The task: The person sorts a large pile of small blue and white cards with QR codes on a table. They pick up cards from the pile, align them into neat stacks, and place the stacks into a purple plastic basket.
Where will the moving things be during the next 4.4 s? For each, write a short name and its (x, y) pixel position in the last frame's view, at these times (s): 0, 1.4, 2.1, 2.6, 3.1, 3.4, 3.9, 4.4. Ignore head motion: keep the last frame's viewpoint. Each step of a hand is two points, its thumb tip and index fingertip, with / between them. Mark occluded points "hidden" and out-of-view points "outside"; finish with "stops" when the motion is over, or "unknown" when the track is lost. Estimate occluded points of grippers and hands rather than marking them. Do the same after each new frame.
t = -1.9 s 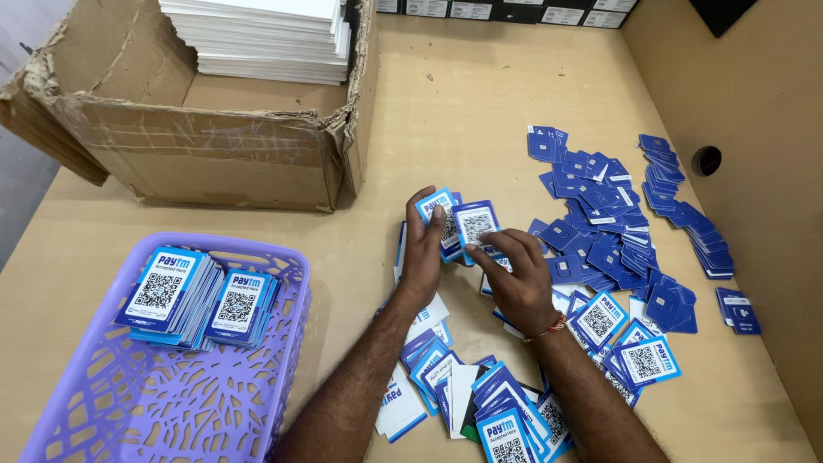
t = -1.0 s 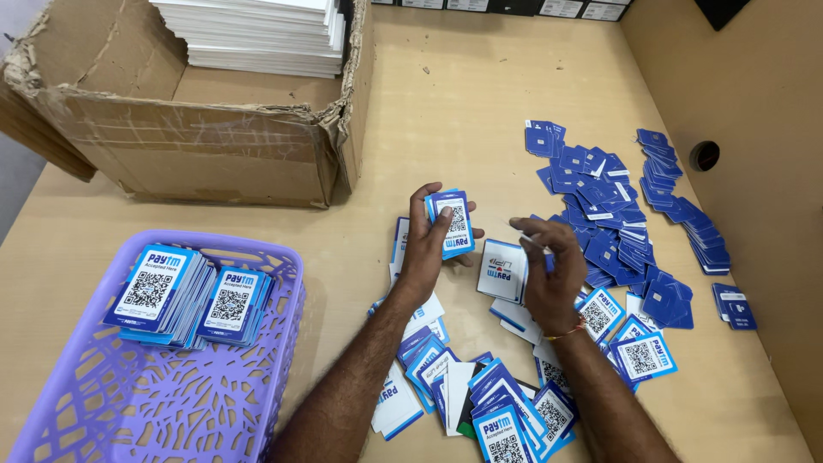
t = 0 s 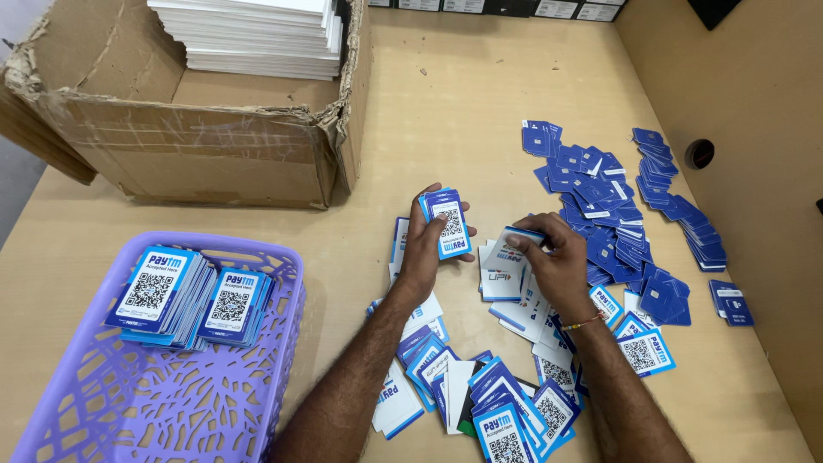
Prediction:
stack of Paytm QR cards: (446, 224) (456, 229) (446, 222) (446, 220) (428, 219) (450, 230) (449, 240) (459, 252)
blue and white Paytm card: (517, 248) (462, 235) (449, 225) hidden hidden hidden hidden hidden
blue and white Paytm card: (502, 275) hidden (503, 268) (458, 227) (431, 216) hidden hidden hidden
left hand: (443, 215)/(440, 184) (450, 214)/(456, 193) (440, 218)/(436, 179) (413, 199)/(440, 184) (423, 209)/(428, 181) (441, 206)/(466, 189) (448, 209)/(479, 210) (455, 214)/(472, 195)
right hand: (508, 240)/(515, 227) (469, 268)/(471, 258) (499, 250)/(509, 238) (480, 262)/(487, 264) (480, 280)/(489, 283) (470, 272)/(472, 250) (465, 281)/(474, 237) (460, 286)/(475, 223)

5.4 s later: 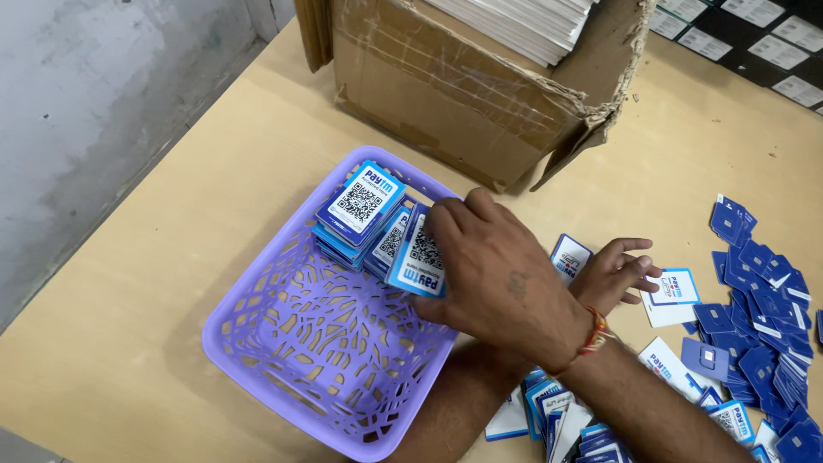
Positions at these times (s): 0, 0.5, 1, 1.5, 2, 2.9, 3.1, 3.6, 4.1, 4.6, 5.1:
stack of Paytm QR cards: (422, 252) (396, 241) (408, 244) stops
stack of Paytm QR cards: hidden hidden hidden hidden hidden hidden hidden hidden (648, 267) (642, 257) (611, 240)
loose pile of Paytm QR cards: (611, 418) (611, 418) (633, 445) (648, 397) (693, 391) (657, 359) (655, 356) (704, 373) (727, 394) stops
blue and white Paytm card: (671, 287) (671, 287) (671, 287) (671, 287) (671, 287) (671, 287) (667, 271) (698, 271) (687, 282) (602, 247) (575, 230)
left hand: (647, 258)/(650, 246) (650, 261)/(661, 245) (630, 252)/(640, 244) (572, 216)/(585, 199) (626, 246)/(640, 225) (648, 268)/(648, 242) (647, 270)/(654, 230) (672, 288)/(685, 261) (661, 256)/(658, 231) (642, 241)/(655, 221) (609, 226)/(619, 197)
right hand: (424, 308)/(441, 239) (399, 265)/(406, 227) outside/(560, 444) (588, 392)/(599, 345) (625, 390)/(645, 370) (696, 332)/(704, 313) (701, 315)/(716, 276) (756, 303)/(766, 291) (742, 304)/(754, 294) (647, 307)/(674, 296) (692, 299)/(703, 286)

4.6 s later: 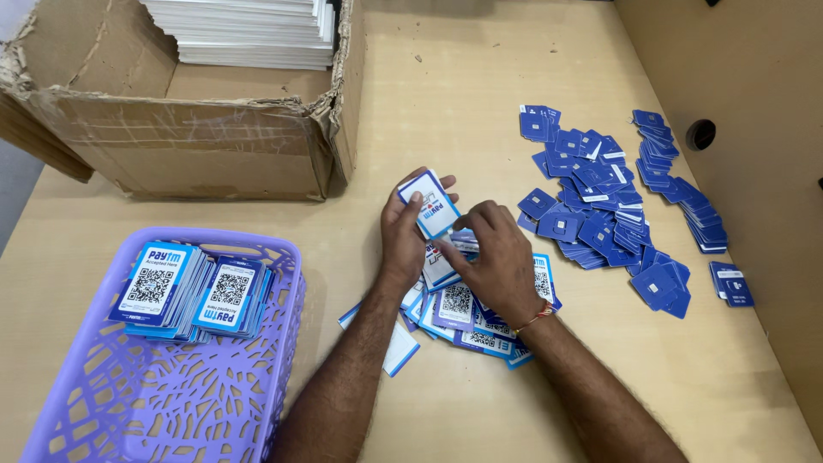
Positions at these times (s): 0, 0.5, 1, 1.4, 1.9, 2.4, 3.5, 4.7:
stack of Paytm QR cards: (428, 205) (400, 202) (436, 213) (436, 216) (422, 207) (426, 205) (431, 202) (424, 204)
blue and white Paytm card: (428, 205) (400, 201) hidden hidden hidden hidden hidden hidden
left hand: (416, 192)/(425, 169) (387, 192)/(389, 163) (415, 191)/(431, 169) (423, 192)/(435, 173) (404, 183)/(418, 169) (427, 190)/(426, 167) (437, 205)/(423, 168) (416, 191)/(416, 168)
right hand: (436, 247)/(452, 227) (474, 220)/(480, 205) (466, 229)/(466, 225) (451, 243)/(447, 218) (501, 335)/(458, 266) (503, 217)/(507, 190) (496, 217)/(496, 212) (469, 269)/(478, 238)

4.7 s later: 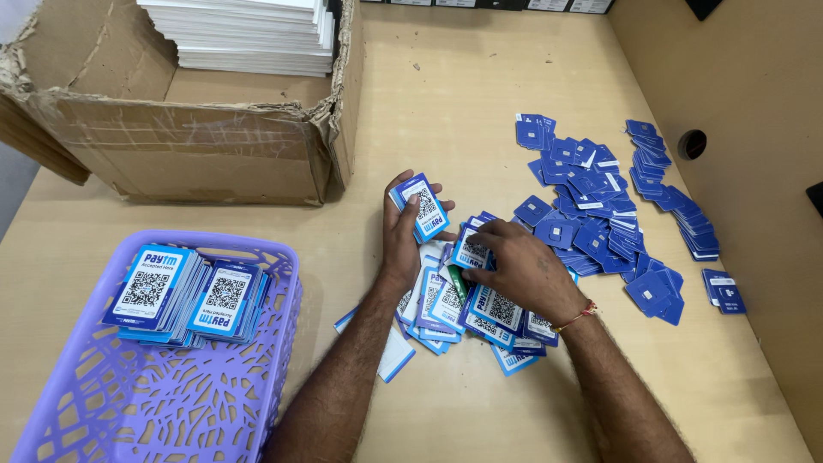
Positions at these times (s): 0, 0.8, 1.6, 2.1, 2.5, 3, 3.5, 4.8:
stack of Paytm QR cards: (420, 208) (420, 208) (426, 208) (426, 209) (424, 208) (435, 213) (419, 209) (450, 231)
left hand: (412, 195)/(412, 172) (408, 194)/(413, 172) (413, 193)/(424, 173) (420, 196)/(421, 173) (419, 194)/(420, 171) (418, 194)/(434, 177) (395, 191)/(406, 173) (437, 203)/(463, 184)
right hand: (465, 272)/(474, 241) (463, 256)/(477, 226) (501, 230)/(501, 219) (466, 257)/(466, 224) (467, 253)/(477, 223) (474, 244)/(454, 219) (466, 254)/(469, 217) (446, 266)/(450, 212)

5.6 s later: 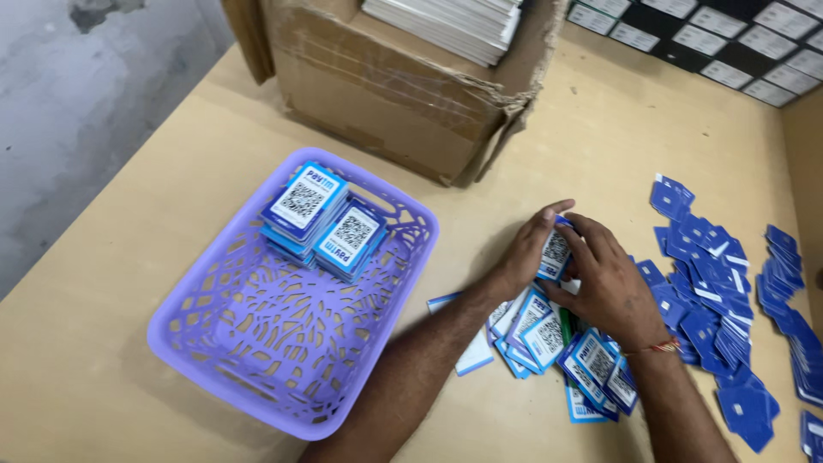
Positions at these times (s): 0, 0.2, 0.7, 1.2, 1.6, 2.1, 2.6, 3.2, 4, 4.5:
stack of Paytm QR cards: (554, 251) (567, 239) (357, 253) (343, 237) (354, 234) (349, 239) stops
stack of Paytm QR cards: hidden hidden hidden hidden hidden (599, 273) (612, 257) (556, 241) (563, 231) (567, 231)
left hand: (546, 208)/(574, 203) (527, 205)/(562, 198) (554, 213)/(561, 201) (559, 215)/(565, 199) (566, 224)/(576, 204) (554, 233)/(565, 217) (571, 232)/(562, 208) (559, 226)/(567, 206) (566, 227)/(571, 202) (570, 230)/(579, 225)
right hand: (545, 287)/(558, 225) (548, 276)/(567, 208) (326, 283)/(343, 221) (312, 268)/(334, 223) (334, 248)/(363, 223) (591, 297)/(614, 280) (613, 267)/(626, 258) (619, 343)/(623, 288) (629, 263)/(641, 255) (618, 253)/(614, 252)

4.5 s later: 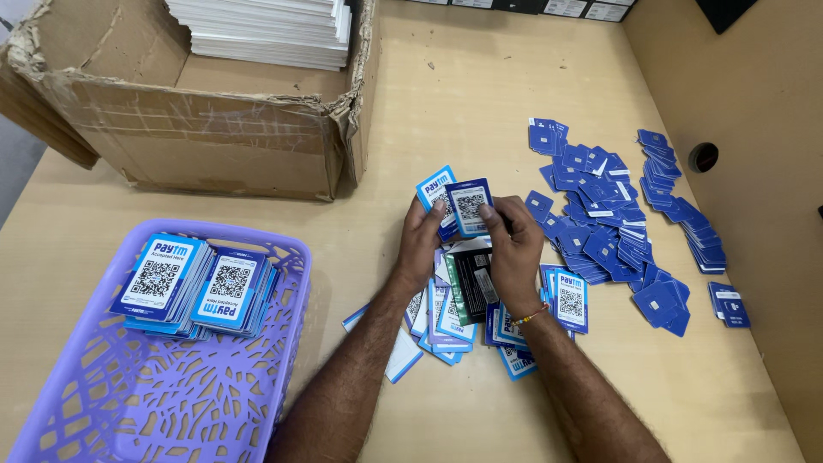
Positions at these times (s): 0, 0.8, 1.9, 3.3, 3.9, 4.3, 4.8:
left hand: (440, 200)/(451, 191) (440, 201)/(448, 187) (441, 200)/(433, 173) (435, 205)/(436, 179) (428, 198)/(416, 170) (427, 203)/(419, 173) (439, 199)/(436, 179)
right hand: (483, 207)/(480, 207) (525, 291)/(540, 271) (468, 227)/(470, 209) (468, 258)/(480, 186) (503, 285)/(517, 224) (524, 214)/(556, 172) (488, 208)/(491, 192)

